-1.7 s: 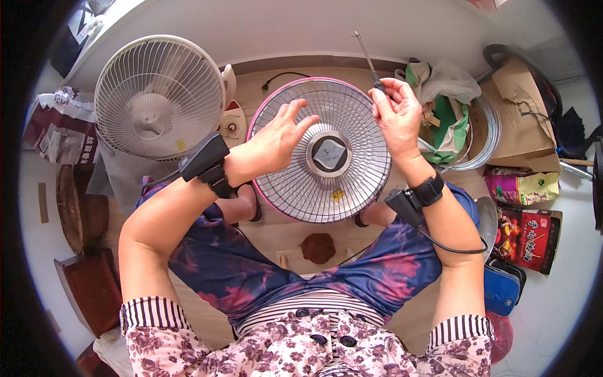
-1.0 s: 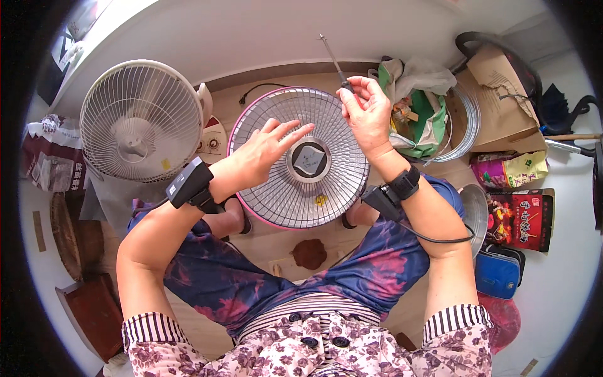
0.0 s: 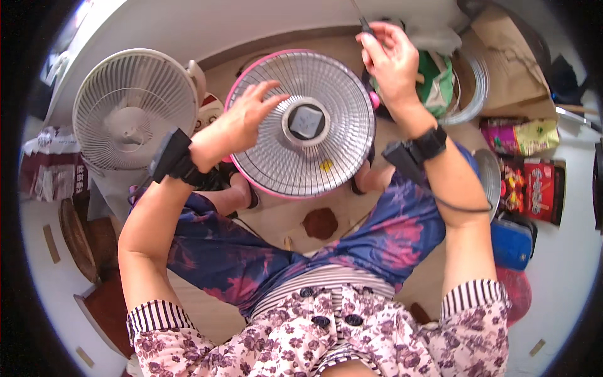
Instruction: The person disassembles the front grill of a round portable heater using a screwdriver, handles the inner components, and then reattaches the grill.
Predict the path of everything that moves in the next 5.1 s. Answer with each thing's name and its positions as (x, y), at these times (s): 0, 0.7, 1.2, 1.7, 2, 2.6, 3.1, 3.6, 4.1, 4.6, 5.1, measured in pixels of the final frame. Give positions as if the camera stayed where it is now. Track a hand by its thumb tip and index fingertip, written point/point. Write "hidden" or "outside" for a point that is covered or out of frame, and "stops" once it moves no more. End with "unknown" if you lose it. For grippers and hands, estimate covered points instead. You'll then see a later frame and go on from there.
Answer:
black-handled screwdriver: (363, 20) (376, 32) (380, 26) (376, 27) (376, 26) (366, 23) (366, 22) (365, 23) (363, 25) (361, 24) (358, 25)
left hand: (250, 116)/(289, 93) (304, 166)/(339, 130) (258, 86)/(264, 62) (251, 92)/(255, 66) (252, 99)/(259, 69) (256, 88)/(260, 75) (253, 89)/(257, 78) (251, 88)/(257, 78) (250, 85)/(256, 77) (251, 84)/(258, 75) (255, 85)/(260, 76)
right hand: (363, 34)/(368, 26) (373, 39)/(378, 31) (378, 39)/(384, 32) (377, 40)/(382, 33) (377, 40)/(381, 33) (368, 40)/(373, 32) (369, 39)/(374, 32) (368, 40)/(373, 33) (367, 40)/(371, 30) (363, 41)/(368, 32) (361, 41)/(365, 32)

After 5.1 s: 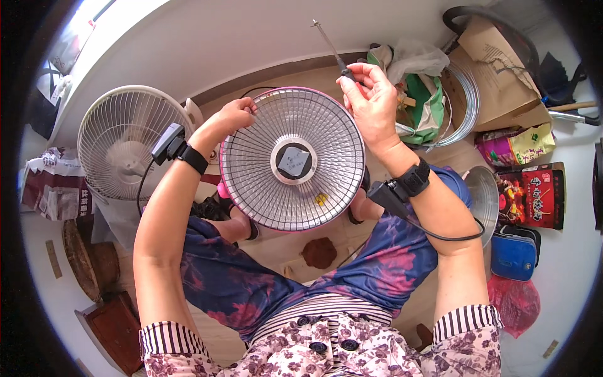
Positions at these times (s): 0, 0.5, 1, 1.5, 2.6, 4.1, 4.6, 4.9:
black-handled screwdriver: (339, 60) (340, 61) (341, 63) (338, 54) (340, 53) (320, 75) (304, 60) (298, 65)
round pink heater with wire grill: (293, 159) (292, 158) (290, 159) (287, 155) (287, 156) (287, 158) (283, 155) (280, 158)
left hand: (248, 121)/(252, 113) (248, 120)/(251, 113) (248, 118)/(251, 111) (240, 117)/(248, 104) (239, 118)/(248, 101) (235, 126)/(240, 110) (238, 119)/(246, 103) (234, 121)/(243, 105)
right hand: (343, 77)/(347, 66) (343, 77)/(347, 68) (344, 80)/(349, 70) (340, 70)/(345, 62) (341, 68)/(348, 61) (318, 84)/(324, 76) (310, 73)/(318, 66) (305, 78)/(312, 69)

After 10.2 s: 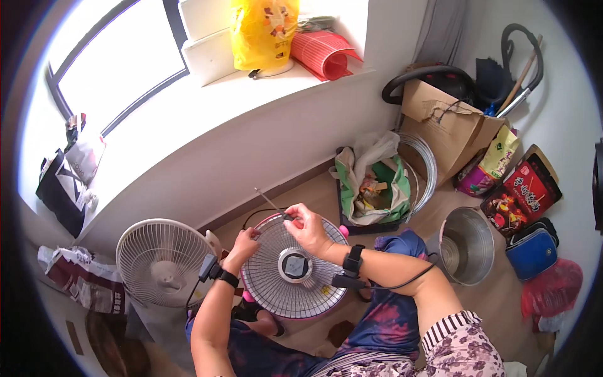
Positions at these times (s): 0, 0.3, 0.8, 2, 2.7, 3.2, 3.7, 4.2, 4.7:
black-handled screwdriver: (280, 211) (279, 214) (281, 210) (283, 199) (283, 201) (276, 201) (280, 199) (281, 199) (275, 205)
round pink heater with wire grill: (294, 266) (295, 268) (298, 265) (310, 267) stops
left hand: (258, 242)/(259, 231) (257, 243)/(258, 232) (254, 242)/(257, 231) (210, 196)/(210, 193) (255, 244)/(254, 250) (237, 232)/(245, 242) (159, 189)/(163, 186) (257, 255)/(250, 257) (261, 264)/(256, 265)
right hand: (286, 219)/(289, 211) (286, 223)/(288, 214) (285, 219)/(287, 211) (289, 209)/(292, 199) (287, 209)/(291, 200) (283, 210)/(287, 201) (283, 207)/(287, 198) (288, 209)/(291, 200) (280, 216)/(284, 206)

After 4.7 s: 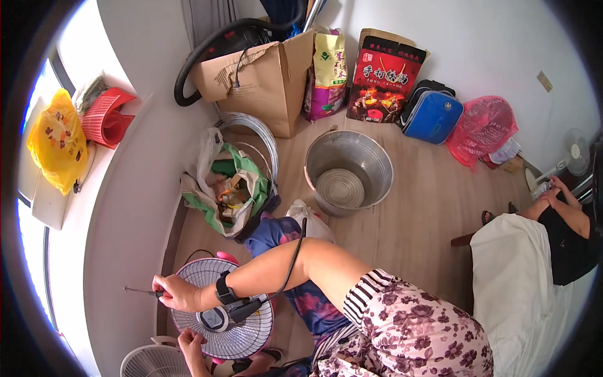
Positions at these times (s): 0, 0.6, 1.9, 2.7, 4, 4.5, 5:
left hand: (198, 332)/(196, 336) (203, 333)/(200, 338) (102, 350)/(106, 350) (196, 328)/(200, 333) (207, 330)/(207, 338) (157, 338)/(159, 342) (125, 367)/(130, 366)

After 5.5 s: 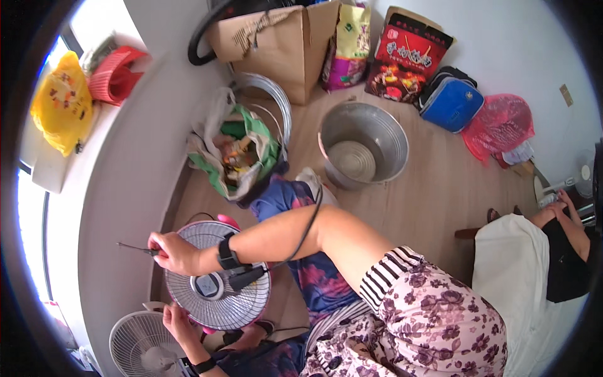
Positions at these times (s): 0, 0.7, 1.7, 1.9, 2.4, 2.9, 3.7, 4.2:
left hand: (175, 301)/(177, 313) (181, 302)/(183, 309) (168, 304)/(172, 311) (125, 313)/(128, 313) (123, 303)/(107, 286) (182, 300)/(175, 294) (191, 298)/(188, 294) (192, 297)/(192, 295)

